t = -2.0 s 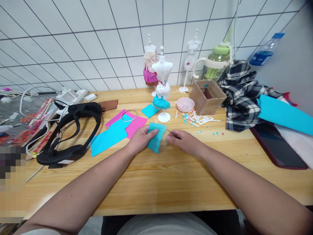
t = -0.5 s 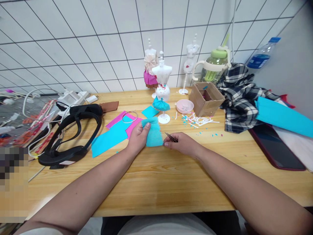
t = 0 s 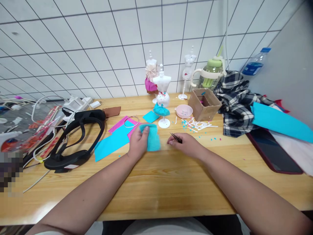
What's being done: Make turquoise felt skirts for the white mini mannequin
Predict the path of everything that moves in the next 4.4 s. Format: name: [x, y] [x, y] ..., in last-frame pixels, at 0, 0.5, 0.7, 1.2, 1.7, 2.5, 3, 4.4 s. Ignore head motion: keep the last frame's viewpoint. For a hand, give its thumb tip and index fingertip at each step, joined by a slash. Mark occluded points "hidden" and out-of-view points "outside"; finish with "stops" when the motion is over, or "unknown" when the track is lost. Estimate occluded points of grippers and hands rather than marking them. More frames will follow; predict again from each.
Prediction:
small turquoise crepe piece: [152, 137] [156, 137] [158, 138] [158, 137] [157, 143] [163, 136] stops
small black thread snips: [176, 138] [194, 126] [196, 127] [200, 128] stops
left hand: [152, 130]/[154, 130] [158, 137]/[156, 129] [160, 139]/[158, 129] [157, 134]/[152, 122] [159, 146]/[160, 140] [164, 152]/[164, 150] [164, 151]/[166, 149] [162, 148]/[166, 149]
right hand: [170, 142]/[169, 144] [197, 129]/[195, 127] [184, 132]/[183, 129] [166, 149]/[165, 133] [167, 153]/[163, 151] [168, 148]/[167, 146] [168, 149]/[167, 148] [168, 148]/[168, 149]

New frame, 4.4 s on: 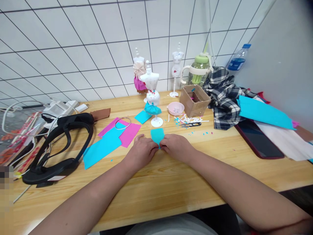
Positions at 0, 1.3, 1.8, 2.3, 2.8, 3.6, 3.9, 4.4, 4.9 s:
small turquoise crepe piece: [157, 136] [158, 139] [158, 140] [158, 142] [159, 145] [158, 147] [161, 146] [158, 140] [155, 135]
left hand: [156, 148]/[160, 149] [156, 148]/[158, 149] [156, 148]/[159, 149] [156, 148]/[158, 148] [157, 148]/[159, 147] [155, 146]/[156, 147] [157, 146]/[157, 146] [156, 141]/[156, 135] [156, 137]/[155, 136]
right hand: [162, 147]/[163, 148] [162, 146]/[163, 148] [162, 147]/[163, 147] [162, 147]/[163, 147] [162, 146]/[163, 148] [162, 147]/[162, 147] [159, 148]/[159, 146] [161, 141]/[160, 142] [157, 138]/[156, 139]

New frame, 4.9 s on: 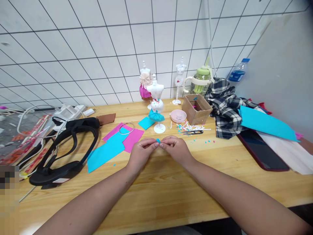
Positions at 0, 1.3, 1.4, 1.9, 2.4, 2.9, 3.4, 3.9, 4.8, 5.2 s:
small turquoise crepe piece: [158, 141] [157, 150] [157, 149] [157, 148] [153, 149] [152, 147] [150, 146] [155, 144] [157, 140] [154, 145]
left hand: [159, 144]/[158, 142] [159, 150]/[161, 148] [159, 150]/[161, 146] [158, 148]/[159, 148] [157, 149]/[158, 149] [157, 147]/[157, 147] [156, 145]/[155, 147] [158, 144]/[157, 146] [156, 141]/[155, 141] [156, 145]/[157, 145]
right hand: [160, 144]/[159, 146] [162, 147]/[162, 148] [162, 146]/[163, 148] [161, 147]/[162, 147] [175, 139]/[176, 136] [174, 139]/[175, 140] [168, 139]/[167, 141] [160, 144]/[161, 145] [159, 144]/[160, 144] [161, 145]/[162, 146]

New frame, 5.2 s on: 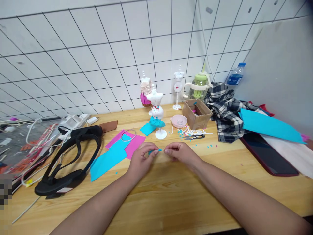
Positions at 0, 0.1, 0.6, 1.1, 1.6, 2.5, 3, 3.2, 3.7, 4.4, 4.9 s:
small turquoise crepe piece: [156, 151] [161, 154] [156, 159] [160, 154] [165, 166] [155, 156] [154, 158] [153, 157] [154, 159] [159, 153] [162, 152]
left hand: [158, 151]/[159, 152] [159, 154]/[161, 155] [159, 157]/[160, 159] [160, 155]/[160, 156] [159, 164]/[165, 165] [161, 156]/[161, 156] [161, 156]/[161, 157] [159, 155]/[160, 156] [161, 156]/[162, 156] [160, 154]/[159, 152] [164, 155]/[159, 154]
right hand: [163, 152]/[164, 152] [164, 153]/[166, 153] [163, 156]/[163, 159] [162, 155]/[162, 155] [168, 160]/[166, 163] [165, 157]/[162, 153] [165, 158]/[162, 155] [166, 158]/[162, 156] [166, 157]/[165, 157] [166, 149]/[165, 149] [162, 159]/[163, 155]

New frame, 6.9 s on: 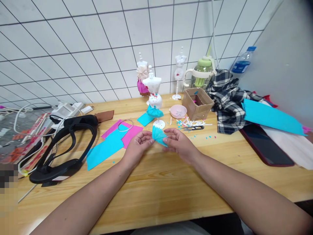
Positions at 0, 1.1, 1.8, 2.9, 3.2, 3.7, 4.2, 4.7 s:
small turquoise crepe piece: [159, 136] [158, 141] [158, 141] [158, 152] [158, 148] [159, 152] [157, 154] [158, 151]
left hand: [155, 141]/[152, 135] [155, 140]/[157, 136] [155, 141]/[156, 138] [156, 147]/[156, 146] [155, 143]/[156, 143] [158, 145]/[154, 140] [160, 148]/[153, 141] [157, 144]/[152, 138]
right hand: [164, 138]/[165, 132] [161, 145]/[159, 132] [168, 143]/[163, 128] [160, 145]/[157, 137] [162, 141]/[159, 135] [161, 146]/[159, 137] [159, 148]/[159, 134] [160, 144]/[162, 132]

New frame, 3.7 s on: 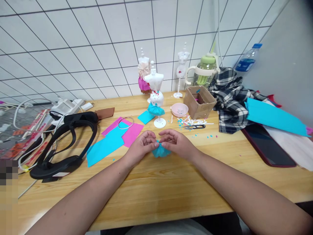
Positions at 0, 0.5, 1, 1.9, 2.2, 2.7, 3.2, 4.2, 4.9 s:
small turquoise crepe piece: [160, 150] [159, 152] [160, 149] [165, 143] stops
thin white tape roll: [126, 123] [126, 123] [126, 123] [126, 123] [122, 124] [146, 128] [153, 133] [159, 140] [159, 135]
left hand: [159, 143]/[155, 138] [161, 146]/[154, 139] [158, 142]/[153, 136] [121, 131]/[121, 128] [123, 128]/[122, 128] [144, 140]/[144, 138] [156, 149]/[162, 146] [151, 152]/[157, 155] [157, 151]/[165, 147]
right hand: [161, 144]/[160, 135] [160, 146]/[160, 132] [160, 142]/[162, 130] [174, 133]/[173, 122] [173, 133]/[171, 123] [163, 144]/[163, 128] [162, 144]/[161, 137] [163, 145]/[162, 126] [163, 148]/[161, 127]

